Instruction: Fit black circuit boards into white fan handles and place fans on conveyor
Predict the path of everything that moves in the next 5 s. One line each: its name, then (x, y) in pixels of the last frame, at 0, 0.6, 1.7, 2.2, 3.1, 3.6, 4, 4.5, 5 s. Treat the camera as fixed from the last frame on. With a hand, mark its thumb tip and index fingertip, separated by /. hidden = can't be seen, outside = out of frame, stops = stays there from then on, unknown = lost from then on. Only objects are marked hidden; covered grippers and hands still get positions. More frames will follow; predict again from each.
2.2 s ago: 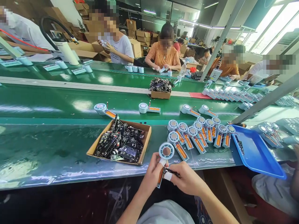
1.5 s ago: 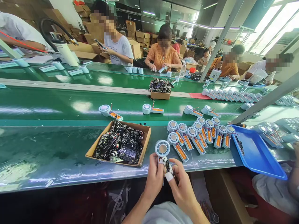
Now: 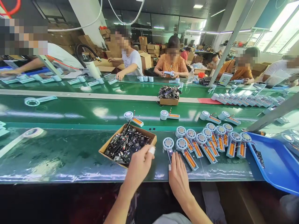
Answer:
black circuit board: (171, 158) (162, 155) stops
white handheld fan with orange battery: (186, 152) (186, 152) (186, 160) (183, 161) (182, 162) (183, 161) (182, 163) stops
left hand: (153, 148)/(156, 149) (134, 133)/(139, 128) (177, 168)/(175, 162) (181, 163)/(181, 169) (173, 168)/(174, 176) (169, 168)/(173, 174) (171, 168)/(175, 173) (168, 170)/(173, 162) (169, 168)/(175, 168)
right hand: (175, 166)/(174, 152) (195, 162)/(191, 155) (191, 160)/(185, 158) (185, 167)/(178, 164) (181, 166)/(179, 171) (181, 163)/(175, 162) (185, 165)/(179, 162) (183, 160)/(178, 159) (182, 167)/(176, 162)

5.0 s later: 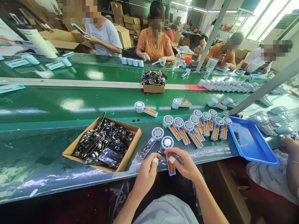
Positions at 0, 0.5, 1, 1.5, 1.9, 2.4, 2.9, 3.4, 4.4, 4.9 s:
black circuit board: (160, 154) (159, 155) (155, 159) (155, 160) (156, 160) (156, 160) (156, 162) (154, 161) (158, 164) (154, 163)
left hand: (156, 159)/(162, 159) (158, 159)/(163, 159) (162, 156)/(164, 159) (161, 158)/(162, 157) (159, 159)/(160, 152) (159, 159)/(162, 152) (158, 160)/(163, 153) (158, 160)/(162, 153) (156, 164)/(162, 156) (154, 163)/(160, 154)
right hand: (170, 157)/(164, 153) (168, 153)/(166, 149) (167, 156)/(160, 155) (167, 155)/(161, 156) (167, 152)/(163, 154) (169, 154)/(163, 155) (168, 154)/(162, 154) (172, 152)/(167, 150) (164, 154)/(161, 151) (165, 156)/(160, 157)

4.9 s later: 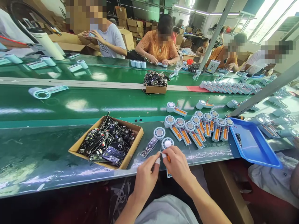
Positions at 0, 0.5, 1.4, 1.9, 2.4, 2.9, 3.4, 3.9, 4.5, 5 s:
black circuit board: (156, 162) (155, 163) (157, 162) (156, 161) (155, 161) (155, 158) (155, 157) (155, 157) (180, 174) (175, 154)
left hand: (156, 162)/(162, 154) (156, 162)/(162, 155) (157, 162)/(163, 153) (157, 160)/(165, 153) (159, 159)/(165, 153) (159, 157)/(166, 154) (161, 156)/(166, 151) (161, 156)/(167, 152) (174, 162)/(173, 157) (166, 156)/(167, 153)
right hand: (167, 156)/(162, 156) (166, 155)/(160, 156) (166, 156)/(161, 158) (167, 154)/(162, 157) (168, 153)/(163, 154) (166, 152)/(161, 153) (166, 153)/(161, 154) (165, 152)/(162, 154) (171, 160)/(170, 161) (180, 157)/(176, 155)

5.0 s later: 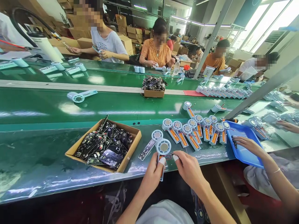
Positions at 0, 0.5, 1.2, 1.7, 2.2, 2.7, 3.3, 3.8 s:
white handheld fan with orange battery: (152, 143) (152, 143) (152, 143) (152, 143) (152, 143) (152, 143) (155, 145) (160, 129)
black circuit board: (147, 150) (147, 150) (147, 150) (147, 150) (147, 150) (147, 150) (157, 153) (165, 134)
white handheld fan with orange battery: (163, 156) (164, 156) (165, 155) (168, 153) (165, 150) (166, 150) (166, 146) (166, 125)
black circuit board: (172, 156) (166, 167) (169, 162) (172, 165) (168, 163) (167, 161) (167, 152) (171, 132)
right hand: (178, 159)/(173, 157) (164, 167)/(171, 181) (169, 165)/(167, 169) (172, 169)/(171, 155) (169, 167)/(166, 149) (170, 168)/(166, 149) (162, 162)/(161, 151) (167, 134)/(166, 131)

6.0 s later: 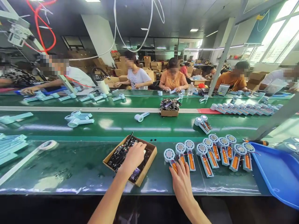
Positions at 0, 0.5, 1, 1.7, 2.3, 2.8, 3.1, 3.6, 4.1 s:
white handheld fan with orange battery: (172, 162) (178, 166) (176, 163) (172, 173) stops
black circuit board: hidden (132, 140) (160, 171) (158, 172) (161, 176) (165, 174) stops
left hand: (142, 151)/(147, 149) (137, 139)/(137, 137) (162, 168)/(162, 166) (167, 173)/(166, 176) (164, 175)/(165, 182) (162, 178)/(167, 177) (161, 176)/(168, 177) (160, 177)/(165, 174) (162, 178)/(166, 179)
right hand: (178, 174)/(169, 168) (187, 181)/(180, 172) (178, 166)/(173, 166) (171, 178)/(167, 178) (171, 174)/(166, 174) (170, 174)/(168, 180) (171, 172)/(166, 171) (183, 174)/(180, 164) (169, 173)/(165, 175)

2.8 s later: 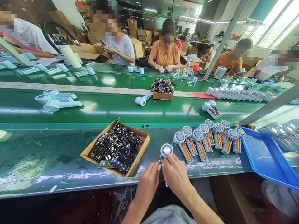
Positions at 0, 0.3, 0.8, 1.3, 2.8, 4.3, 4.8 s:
black circuit board: (160, 162) (159, 162) (156, 162) (159, 162) (152, 167) (153, 166) (155, 167)
left hand: (157, 167)/(162, 164) (156, 166)/(164, 165) (155, 166)/(160, 161) (157, 168)/(161, 167) (156, 165)/(161, 161) (152, 168)/(154, 159) (154, 169)/(160, 161)
right hand: (165, 162)/(163, 168) (167, 160)/(161, 160) (180, 162)/(176, 152) (164, 162)/(160, 164) (164, 160)/(159, 161) (165, 161)/(159, 161) (166, 162)/(159, 162)

